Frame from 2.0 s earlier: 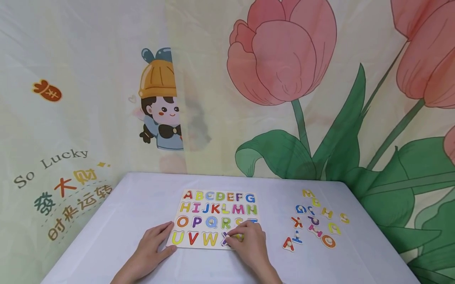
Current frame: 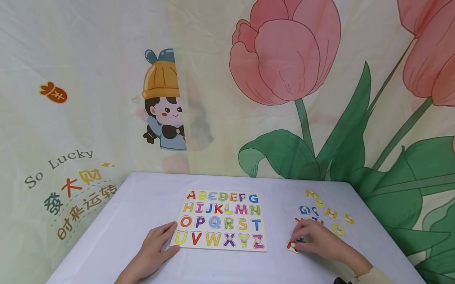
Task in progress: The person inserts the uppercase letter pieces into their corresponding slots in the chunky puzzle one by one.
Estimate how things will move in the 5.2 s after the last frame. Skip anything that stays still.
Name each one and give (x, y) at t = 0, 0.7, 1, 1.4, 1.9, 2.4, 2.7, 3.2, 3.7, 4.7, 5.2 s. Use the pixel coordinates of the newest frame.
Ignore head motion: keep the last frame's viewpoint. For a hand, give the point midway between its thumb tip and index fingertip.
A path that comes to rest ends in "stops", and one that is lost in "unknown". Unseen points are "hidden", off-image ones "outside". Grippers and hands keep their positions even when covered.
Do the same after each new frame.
red letter V piece: (292, 246) (288, 245) (282, 238) (280, 237) (280, 237) (281, 237) (281, 237) (278, 237) (251, 236) (197, 237) (195, 237)
right hand: (290, 248) (286, 246) (281, 240) (278, 238) (279, 239) (279, 238) (278, 238) (274, 237) (248, 236) (195, 237) (191, 237)

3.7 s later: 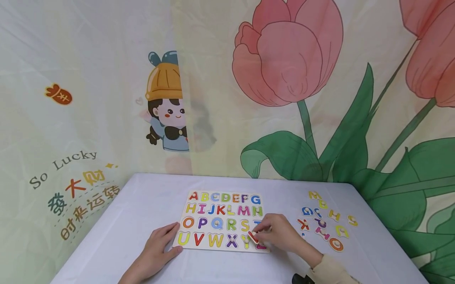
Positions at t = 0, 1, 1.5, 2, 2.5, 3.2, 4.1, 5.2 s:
red letter V piece: (254, 237) (199, 238) stops
blue letter T piece: (304, 241) (304, 241) (304, 241) (304, 241) (304, 241) (304, 241) (297, 238) (289, 234)
right hand: (251, 237) (198, 237) (194, 238) (194, 238) (224, 234) (299, 239) (297, 239) (289, 237)

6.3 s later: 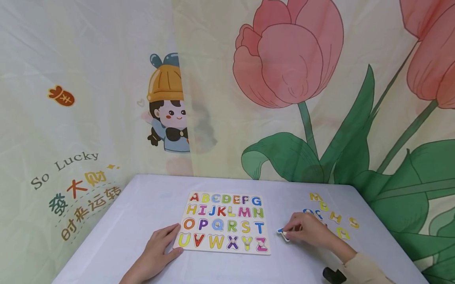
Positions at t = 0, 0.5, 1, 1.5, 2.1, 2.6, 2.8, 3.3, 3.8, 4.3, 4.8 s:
blue letter T piece: (283, 234) (263, 228) (259, 226) stops
red letter K piece: (304, 225) (304, 225) (304, 225) (304, 225) (303, 225) (303, 225) (303, 225) (302, 226) (292, 226) stops
right hand: (282, 236) (263, 229) (257, 229) (256, 228) (273, 225) (300, 225) (303, 227) (302, 228) (293, 228) stops

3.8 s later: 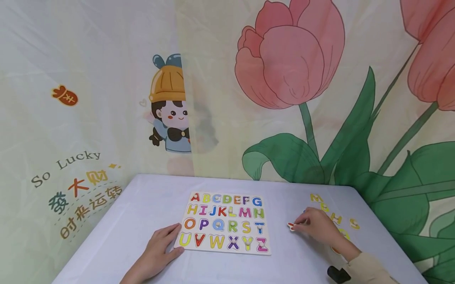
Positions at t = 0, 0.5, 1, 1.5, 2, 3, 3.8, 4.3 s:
red letter K piece: (292, 226) (291, 227) (293, 227) (291, 227) (282, 224) (223, 211) stops
right hand: (293, 229) (291, 232) (292, 230) (290, 231) (280, 225) (223, 211) (217, 211) (218, 212)

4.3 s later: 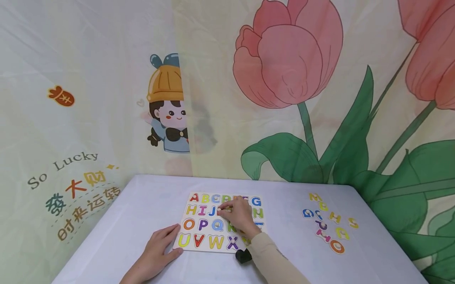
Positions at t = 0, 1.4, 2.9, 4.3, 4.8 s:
blue letter G piece: (308, 213) (307, 213) (273, 203) (255, 201) (256, 201)
right hand: (217, 212) (309, 213) (272, 203) (254, 201) (256, 202)

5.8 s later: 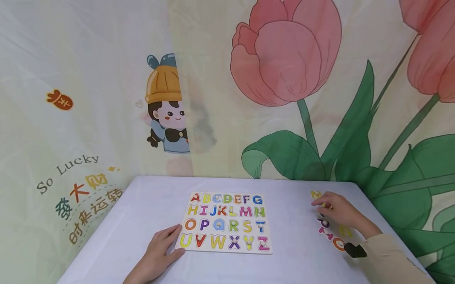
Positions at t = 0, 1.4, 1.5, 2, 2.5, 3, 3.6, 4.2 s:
blue letter J piece: hidden (298, 212) (298, 214) (299, 213) (299, 214) (296, 214) (274, 216) (237, 214)
right hand: (313, 209) (299, 215) (299, 216) (299, 214) (298, 216) (296, 216) (273, 217) (236, 215)

